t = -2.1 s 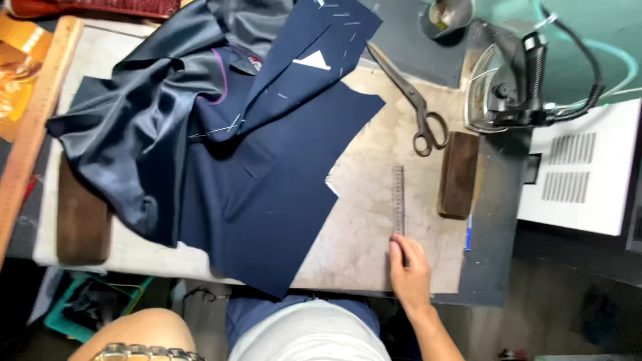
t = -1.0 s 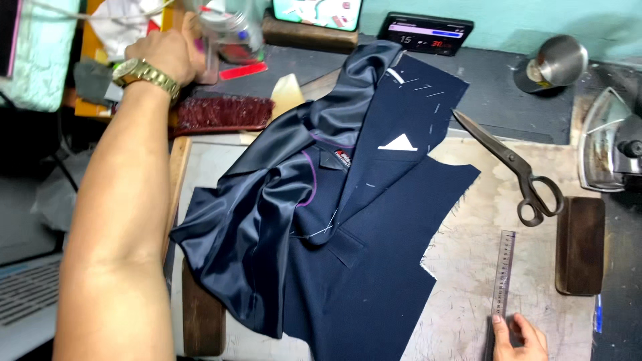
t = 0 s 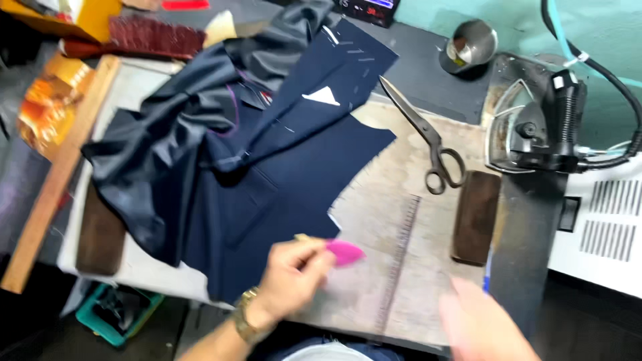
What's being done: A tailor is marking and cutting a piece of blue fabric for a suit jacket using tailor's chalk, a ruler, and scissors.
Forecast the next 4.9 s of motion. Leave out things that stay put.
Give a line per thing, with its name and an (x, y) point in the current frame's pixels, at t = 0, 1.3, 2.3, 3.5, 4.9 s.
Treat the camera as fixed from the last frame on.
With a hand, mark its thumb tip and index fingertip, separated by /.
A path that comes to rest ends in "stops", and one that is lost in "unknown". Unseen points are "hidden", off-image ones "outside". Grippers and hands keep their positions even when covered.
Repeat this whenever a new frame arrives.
short clear straight ruler: (398, 265) (325, 261) (338, 252) (336, 247) (394, 273)
pink tailor's chalk: (342, 253) (441, 246) (372, 223) (329, 208) (426, 251)
left hand: (331, 250)/(328, 268) (334, 267)/(322, 258) (343, 253)/(318, 218) (342, 250)/(319, 217) (381, 258)/(384, 247)

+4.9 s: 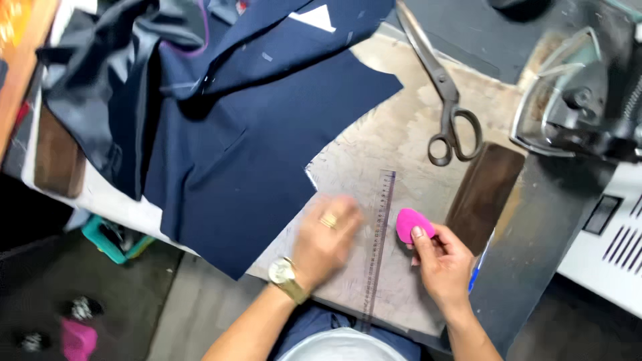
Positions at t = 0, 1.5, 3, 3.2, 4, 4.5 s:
pink tailor's chalk: (413, 227) (372, 246) (397, 190) (440, 118) (437, 172) (440, 165)
long translucent curved ruler: hidden outside hidden outside (127, 52) (311, 107)
large metal tailor's scissors: (444, 83) (444, 83) (444, 83) (439, 78) (467, 94) (466, 99)
left hand: (355, 226)/(361, 214) outside/(0, 115) unknown
right hand: (417, 229)/(413, 227) (368, 240)/(370, 240) (392, 182)/(392, 184) (434, 120)/(434, 113) (431, 174)/(434, 166) (434, 166)/(439, 163)

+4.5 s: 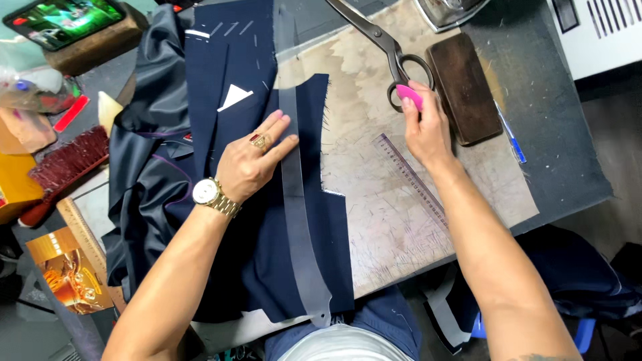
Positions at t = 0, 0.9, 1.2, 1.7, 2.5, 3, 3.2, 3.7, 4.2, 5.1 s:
pink tailor's chalk: (409, 97) (422, 153) (419, 155) (382, 190) (359, 57) (288, 225) (300, 235) (359, 71) outside (330, 230)
long translucent curved ruler: (290, 150) (302, 141) (310, 132) (310, 116) (304, 113) (297, 116) (300, 109) (303, 113) (299, 101) (310, 106)
large metal tailor's scissors: (382, 39) (412, 84) (403, 85) stops
left hand: (281, 143)/(296, 138) (315, 225)/(311, 184) (312, 215)/(312, 175) (314, 193)/(314, 152) (314, 192)/(310, 153) (283, 173)/(289, 151) (306, 186)/(303, 150) (312, 190)/(308, 151) (314, 191)/(309, 152) (314, 176)/(315, 137)
right hand: (407, 102)/(408, 96) (418, 155)/(422, 154) (415, 156)/(419, 153) (377, 191)/(373, 183) (353, 63)/(348, 57) (292, 223)/(291, 220) (302, 236)/(301, 229) (348, 74)/(348, 77) outside (329, 231)/(329, 230)

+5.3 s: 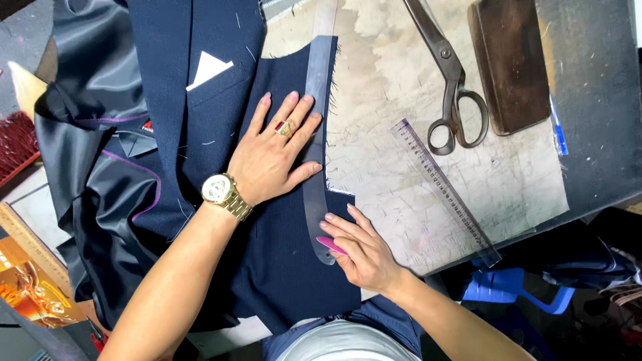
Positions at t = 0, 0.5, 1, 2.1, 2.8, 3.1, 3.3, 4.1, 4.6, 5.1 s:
left hand: (321, 167)/(321, 115) (322, 162)/(322, 114) (322, 159)/(321, 114) (318, 155)/(318, 118) (317, 149)/(318, 109) stops

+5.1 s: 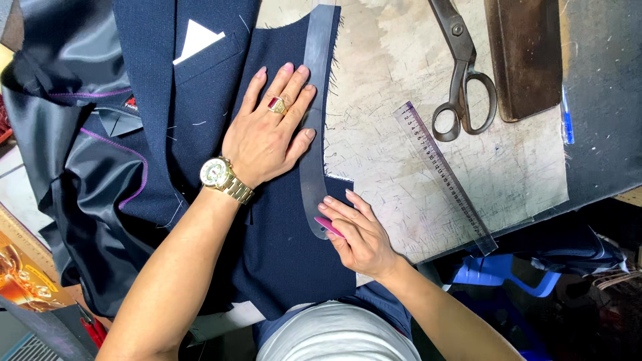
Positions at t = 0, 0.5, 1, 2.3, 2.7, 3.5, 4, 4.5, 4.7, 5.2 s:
pink tailor's chalk: (330, 227) (330, 227) (329, 226) (329, 226) (330, 225) (326, 229) (364, 151) (346, 14) (345, 12) (337, 44)
left hand: (314, 131)/(315, 87) (313, 131)/(314, 87) (313, 131)/(315, 86) (312, 131)/(315, 87) (318, 166)/(315, 85) (310, 168)/(314, 75) stops
right hand: (329, 230)/(326, 223) (329, 229)/(325, 221) (329, 229)/(325, 221) (329, 229)/(324, 218) (329, 228)/(322, 214) (321, 231)/(320, 223) (357, 154)/(351, 164) (344, 3)/(345, 28) outside/(343, 26) (336, 39)/(332, 62)

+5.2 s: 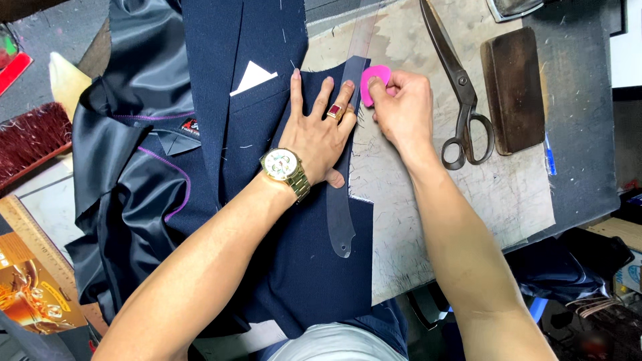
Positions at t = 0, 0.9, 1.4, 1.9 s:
pink tailor's chalk: (375, 85) (366, 143) (358, 185) (415, 232)
long translucent curved ruler: (349, 88) (351, 87) (348, 90) (344, 106)
left hand: (340, 190)/(349, 108) (340, 189)/(348, 104) (341, 190)/(348, 104) (336, 201)/(338, 128)
right hand: (374, 81)/(370, 99) (364, 139)/(366, 156) (357, 186)/(374, 205) (414, 234)/(431, 257)

